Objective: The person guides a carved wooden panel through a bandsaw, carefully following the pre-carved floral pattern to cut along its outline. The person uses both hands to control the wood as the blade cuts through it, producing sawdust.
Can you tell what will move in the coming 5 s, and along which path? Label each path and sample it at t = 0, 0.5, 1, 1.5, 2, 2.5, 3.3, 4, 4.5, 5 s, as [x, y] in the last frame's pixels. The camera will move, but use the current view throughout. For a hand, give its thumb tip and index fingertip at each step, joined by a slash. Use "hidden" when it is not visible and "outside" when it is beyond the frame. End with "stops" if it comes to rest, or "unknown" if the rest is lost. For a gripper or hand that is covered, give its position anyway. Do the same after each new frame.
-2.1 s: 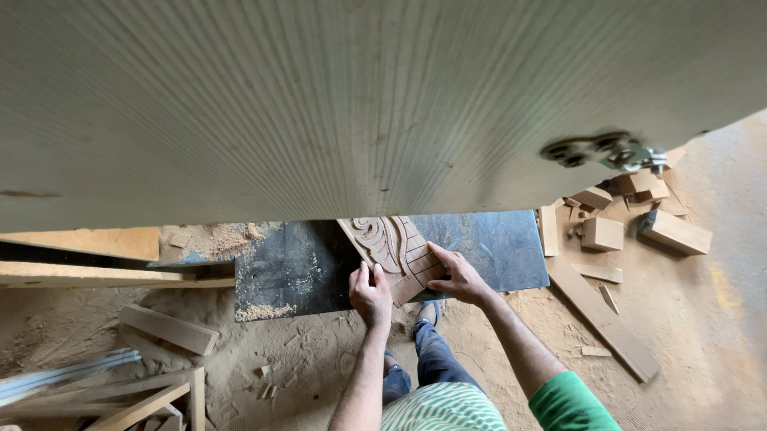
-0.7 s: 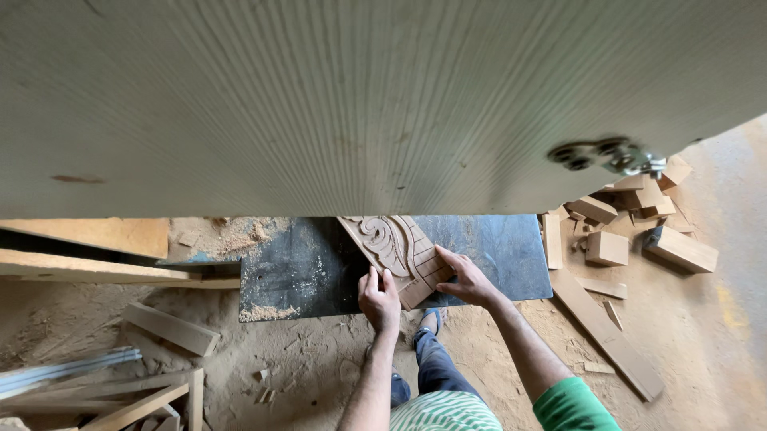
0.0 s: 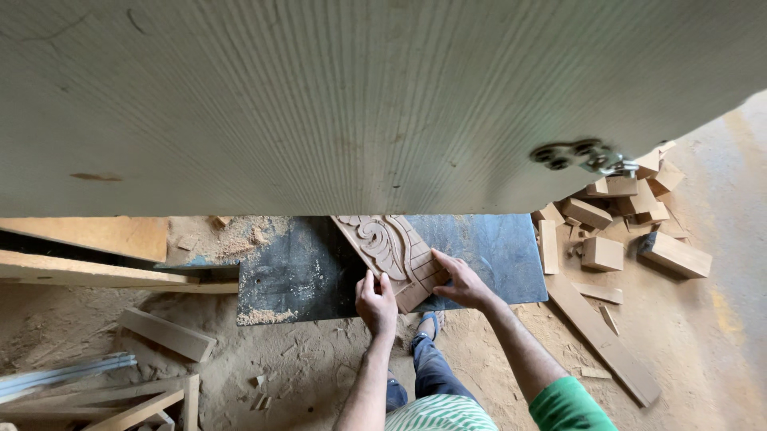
carved wooden panel: [392, 255] [362, 277] [370, 301] [391, 310] [403, 305] [394, 309] [388, 312] [401, 310] [404, 308] [408, 308]
left hand: [384, 271]/[371, 264] [427, 362]/[423, 359] [294, 291]/[269, 279] [337, 365]/[330, 377] [366, 351]/[354, 349] [352, 353]/[347, 352] [351, 336]/[342, 334] [370, 345]/[366, 342] [373, 340]/[368, 338] [382, 336]/[366, 330]
right hand: [435, 291]/[434, 246] [416, 337]/[456, 282] [448, 298]/[444, 236] [443, 259]/[453, 235] [425, 289]/[446, 254] [421, 298]/[439, 262] [418, 280]/[436, 246] [428, 279]/[440, 243] [429, 273]/[440, 236] [431, 269]/[440, 231]

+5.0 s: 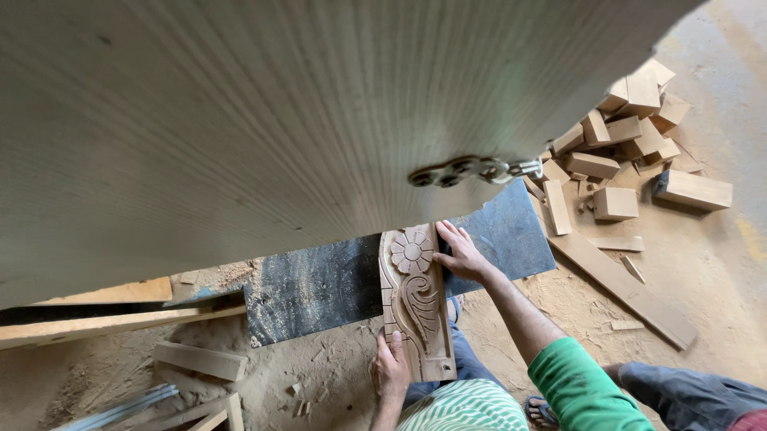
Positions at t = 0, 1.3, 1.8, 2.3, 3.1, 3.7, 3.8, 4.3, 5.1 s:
carved wooden panel: [415, 299] [423, 293] [426, 293] [421, 297] [402, 301] [402, 299] [402, 298] [399, 295] [423, 284]
left hand: [394, 331]/[379, 327] [414, 330]/[385, 312] [420, 324]/[389, 305] [408, 327]/[382, 308] [381, 328]/[362, 308] [381, 327]/[363, 310] [381, 326]/[362, 308] [378, 327]/[361, 309] [441, 370]/[392, 319]
right hand: [430, 256]/[432, 217] [438, 260]/[441, 226] [438, 252]/[439, 220] [434, 256]/[437, 230] [424, 269]/[429, 236] [425, 266]/[428, 232] [424, 265]/[428, 231] [422, 266]/[427, 232] [442, 255]/[446, 232]

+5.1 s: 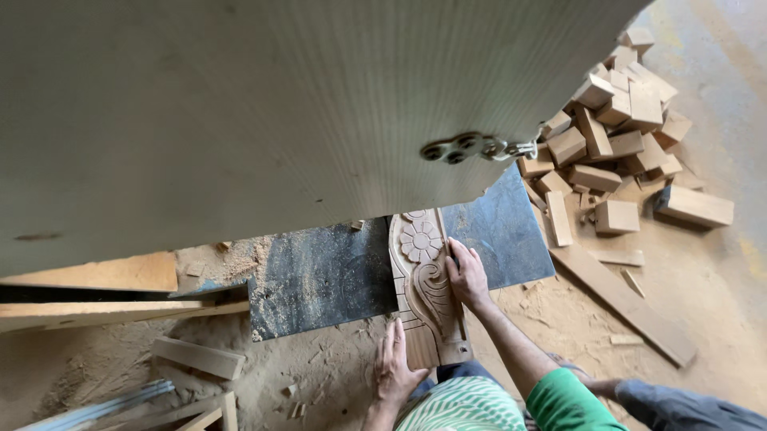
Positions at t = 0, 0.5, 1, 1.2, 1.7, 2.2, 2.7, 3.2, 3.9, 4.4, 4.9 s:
carved wooden panel: [425, 284] [432, 266] [432, 260] [431, 259] [433, 261] [431, 268] [432, 266] [432, 269] [427, 271] [422, 271] [418, 273]
left hand: [441, 370]/[393, 318] [458, 330]/[406, 288] [461, 325]/[408, 286] [461, 323]/[408, 286] [460, 321]/[406, 283] [457, 327]/[404, 290] [453, 320]/[402, 281] [449, 316]/[399, 277] [433, 322]/[392, 276] [424, 325]/[386, 275] [418, 323]/[381, 271]
right hand: [445, 256]/[449, 233] [443, 236]/[449, 210] [441, 239]/[449, 207] [441, 249]/[449, 210] [444, 248]/[447, 207] [444, 257]/[451, 217] [440, 250]/[448, 210] [437, 246]/[443, 216] [433, 248]/[444, 219] [431, 251]/[443, 223] [428, 249]/[438, 226]

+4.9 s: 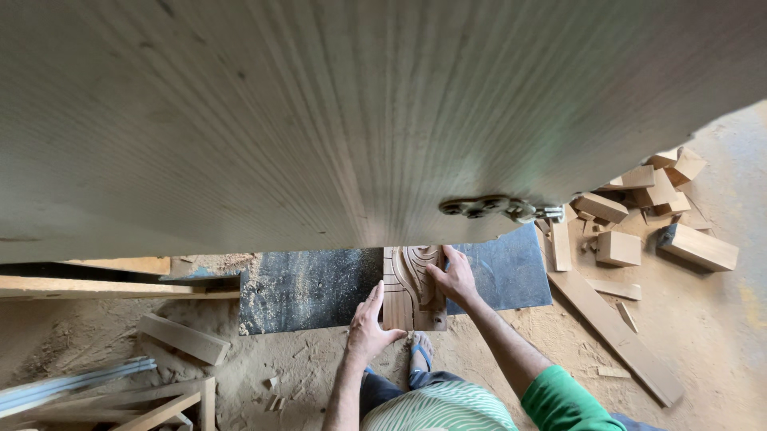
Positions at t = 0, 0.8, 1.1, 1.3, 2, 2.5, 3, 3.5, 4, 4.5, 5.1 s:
carved wooden panel: [413, 287] [401, 286] [398, 281] [397, 279] [394, 278] [392, 277] [395, 271] [391, 269] [392, 265] [419, 279] [416, 263]
left hand: [407, 338]/[376, 280] [384, 330]/[367, 272] [382, 328]/[364, 271] [378, 326]/[362, 270] [375, 319]/[360, 263] [374, 313]/[359, 256] [414, 316]/[366, 263] [409, 312]/[364, 258] [408, 313]/[363, 259] [428, 353]/[380, 297] [423, 324]/[375, 267]
right hand: [426, 265]/[439, 242] [424, 268]/[435, 243] [425, 268]/[441, 233] [424, 266]/[440, 232] [421, 260]/[429, 240] [419, 256]/[428, 233] [416, 259]/[432, 235] [415, 258]/[425, 238] [414, 258]/[434, 226] [441, 282]/[455, 253] [437, 258]/[447, 230]

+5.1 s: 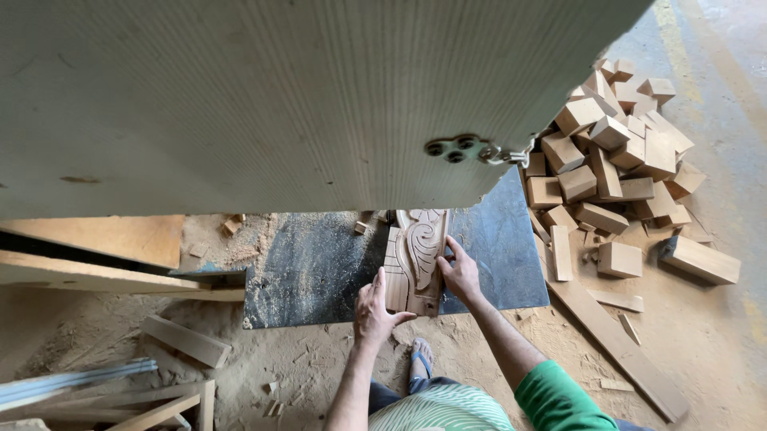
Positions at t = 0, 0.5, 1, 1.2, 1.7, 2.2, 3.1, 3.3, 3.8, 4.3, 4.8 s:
carved wooden panel: [416, 260] [425, 258] [458, 255] [448, 243] [408, 257] [403, 259] stops
left hand: [422, 319]/[377, 263] [401, 332]/[376, 266] [380, 333]/[346, 275] [403, 339]/[350, 279] [427, 309]/[364, 270] [423, 299]/[363, 259] [416, 286]/[359, 242] [418, 285]/[360, 242] stops
right hand: [436, 256]/[447, 229] [440, 279]/[453, 259] [418, 304]/[440, 299] [428, 295]/[446, 284] [430, 248]/[435, 232] [428, 240]/[433, 231] [422, 226]/[427, 226] [422, 224]/[427, 225] [422, 217]/[423, 210] [421, 223]/[426, 217] [426, 216]/[428, 210]

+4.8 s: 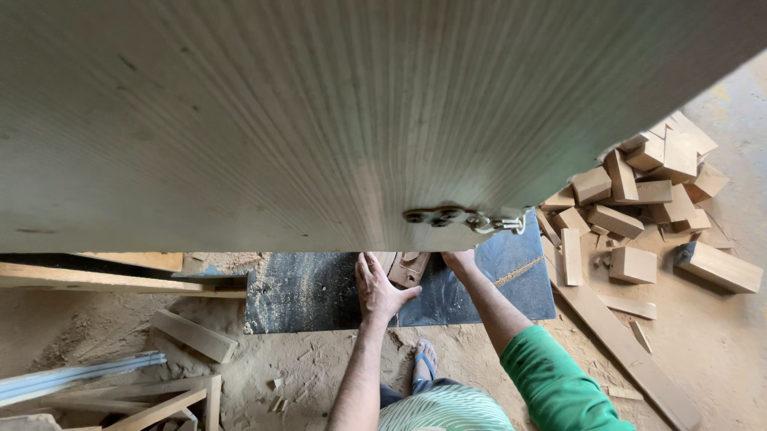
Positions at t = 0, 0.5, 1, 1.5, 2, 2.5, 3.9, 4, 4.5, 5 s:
carved wooden panel: [401, 266] [402, 266] [400, 263] [399, 259] [398, 259] [396, 258] [398, 257] [397, 256] [399, 251] [421, 258]
left hand: [419, 290]/[363, 248] [420, 287]/[362, 243] [418, 283]/[364, 239] [413, 285]/[359, 237] [407, 283]/[359, 232] [403, 281]/[364, 235] [413, 273]/[382, 236] [413, 271]/[376, 232] [414, 268]/[362, 226] [402, 264]/[345, 230]
right hand: [430, 226]/[433, 218] [428, 225]/[433, 213] [424, 222]/[432, 207] [423, 227]/[435, 213] [422, 229]/[434, 215] [423, 228]/[429, 222] [415, 226]/[423, 210] [418, 221]/[427, 208] [414, 222]/[421, 217] [430, 238]/[436, 242]

